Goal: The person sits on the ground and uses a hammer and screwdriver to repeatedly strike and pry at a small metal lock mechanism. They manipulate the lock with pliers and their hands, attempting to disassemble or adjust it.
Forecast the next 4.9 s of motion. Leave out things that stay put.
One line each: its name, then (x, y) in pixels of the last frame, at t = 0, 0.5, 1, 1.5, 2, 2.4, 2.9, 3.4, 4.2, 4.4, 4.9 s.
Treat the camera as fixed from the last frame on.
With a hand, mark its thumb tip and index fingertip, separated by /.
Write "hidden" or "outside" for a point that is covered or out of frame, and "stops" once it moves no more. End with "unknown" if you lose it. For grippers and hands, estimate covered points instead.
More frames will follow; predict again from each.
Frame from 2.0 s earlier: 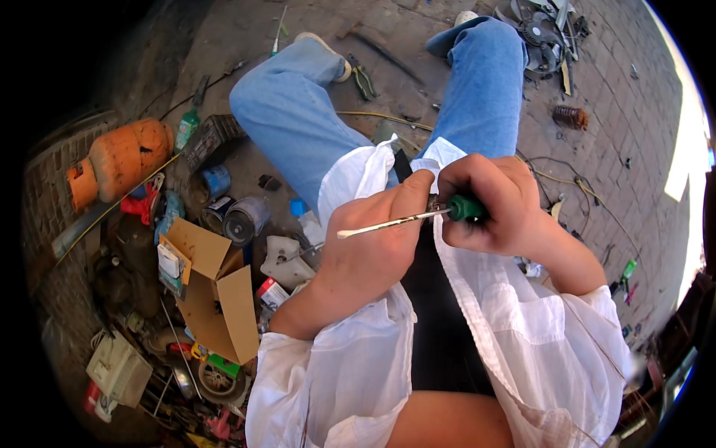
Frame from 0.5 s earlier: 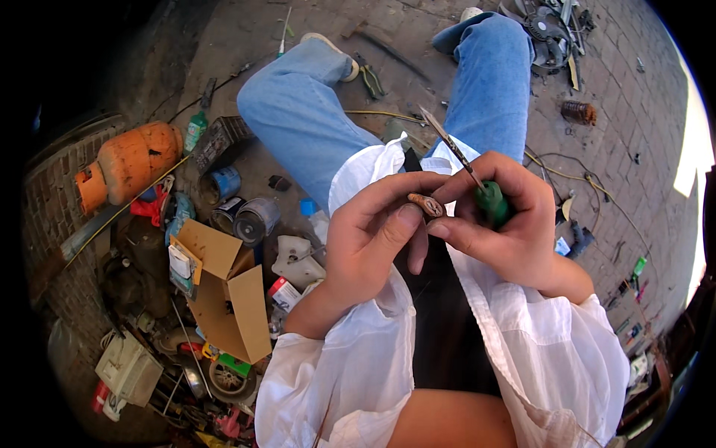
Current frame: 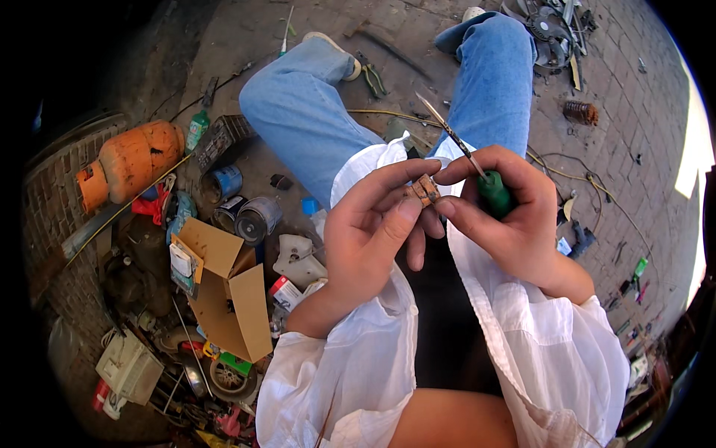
green-handled screwdriver: (472, 160) (455, 172) (454, 168) (457, 165) (452, 174) (451, 174) (451, 154) (447, 145) (437, 143) (412, 149) (425, 158)
small rusty metal lock mechanism: (424, 192) (422, 200) (423, 199) (423, 197) (423, 201) (420, 199) (421, 198) (417, 189) (375, 141) (404, 171) (415, 182)
left hand: (410, 203)/(427, 161) (427, 225)/(413, 172) (430, 224)/(416, 170) (425, 219)/(416, 172) (415, 213)/(407, 190) (411, 213)/(399, 175) (407, 206)/(411, 179) (408, 203)/(404, 170) (363, 151)/(362, 136) (388, 180)/(389, 162) (413, 197)/(402, 168)
right hand: (444, 204)/(451, 176) (443, 200)/(439, 184) (443, 200)/(442, 187) (437, 206)/(445, 183) (441, 208)/(439, 185) (442, 207)/(437, 188) (430, 217)/(435, 196) (441, 181)/(424, 181) (434, 185)/(437, 129) (412, 183)/(408, 147) (422, 193)/(418, 170)

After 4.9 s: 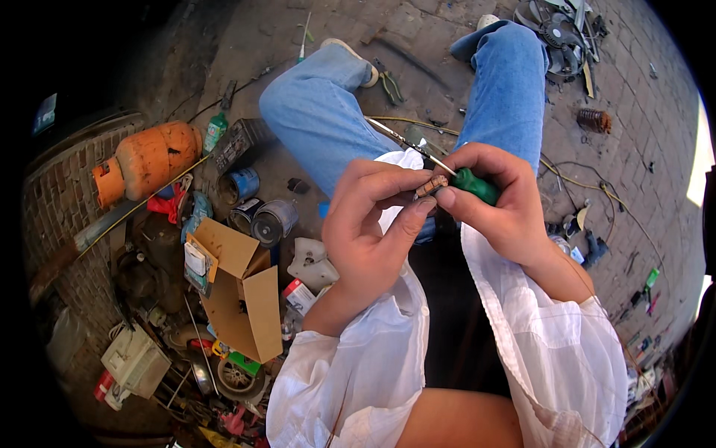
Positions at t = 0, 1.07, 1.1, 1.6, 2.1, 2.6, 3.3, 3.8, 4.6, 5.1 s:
green-handled screwdriver: (441, 165) (455, 147) (455, 144) (439, 144) (453, 132) (451, 154) (453, 149) (460, 147) (460, 148) (394, 41)
small rusty metal lock mechanism: (431, 187) (440, 191) (431, 187) (417, 170) (422, 171) (430, 194) (433, 185) (435, 182) (425, 179) (378, 57)
left hand: (429, 202)/(419, 174) (424, 199)/(422, 173) (419, 196)/(415, 168) (410, 184)/(406, 153) (421, 196)/(407, 159) (424, 208)/(410, 170) (431, 201)/(416, 167) (437, 201)/(422, 167) (420, 188)/(408, 166) (374, 70)/(372, 51)
right hand: (438, 198)/(434, 175) (445, 196)/(428, 181) (443, 196)/(427, 182) (431, 188)/(427, 162) (436, 181)/(433, 150) (433, 213)/(439, 181) (454, 182)/(439, 189) (452, 180)/(440, 184) (443, 186)/(448, 171) (381, 59)/(389, 53)

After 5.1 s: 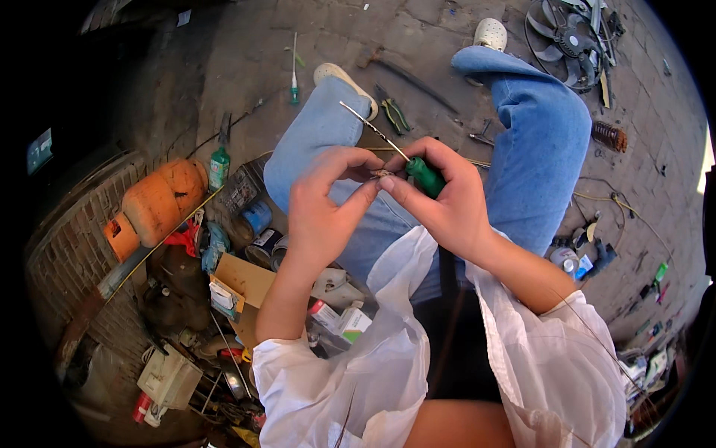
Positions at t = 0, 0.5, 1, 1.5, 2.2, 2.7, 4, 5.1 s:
green-handled screwdriver: (398, 151) (397, 68) (412, 77) (363, 85) (357, 80) (353, 77) (345, 78) (342, 76)
small rusty metal lock mechanism: (381, 174) (339, 68) (352, 75) hidden hidden hidden hidden (348, 63)
rusty hammer with dark handle: (409, 77) (409, 77) (409, 77) (409, 77) (409, 77) (409, 77) (388, 79) (372, 99)
left hand: (378, 187)/(374, 163) (344, 67)/(341, 65) (348, 73)/(345, 70) (344, 79)/(343, 79) (346, 80)/(346, 81) (355, 77)/(352, 67) (354, 69)/(351, 67) (353, 67)/(348, 70)
right hand: (385, 185)/(394, 169) (394, 80)/(406, 73) (407, 87)/(419, 80) (359, 83)/(362, 81) (356, 77)/(351, 83) (362, 58)/(343, 74) (386, 84)/(396, 96) (371, 116)/(389, 110)

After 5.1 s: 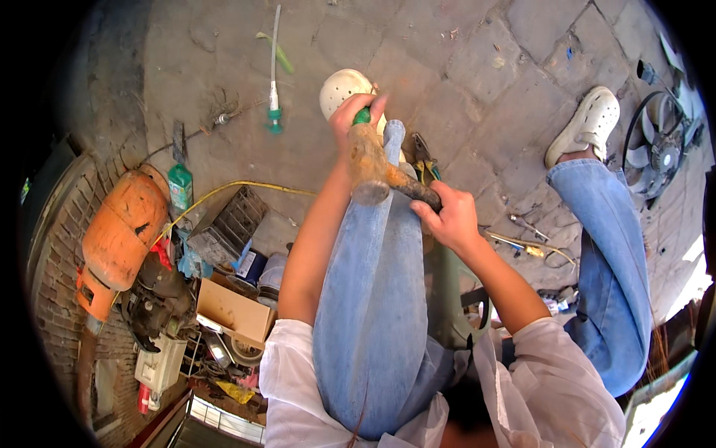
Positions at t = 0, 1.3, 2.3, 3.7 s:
green-handled screwdriver: (364, 113) (341, 103) (406, 127) (371, 104)
small rusty metal lock mechanism: (376, 88) hidden hidden (424, 141)
rusty hammer with dark handle: (414, 190) (487, 151) (515, 173) (515, 173)
left hand: (386, 99)/(376, 103) (348, 89)/(354, 93) (420, 146)/(415, 128) (417, 143)/(415, 131)
right hand: (407, 212)/(433, 202) (484, 168)/(494, 184) (466, 129)/(479, 125) (436, 141)/(431, 136)

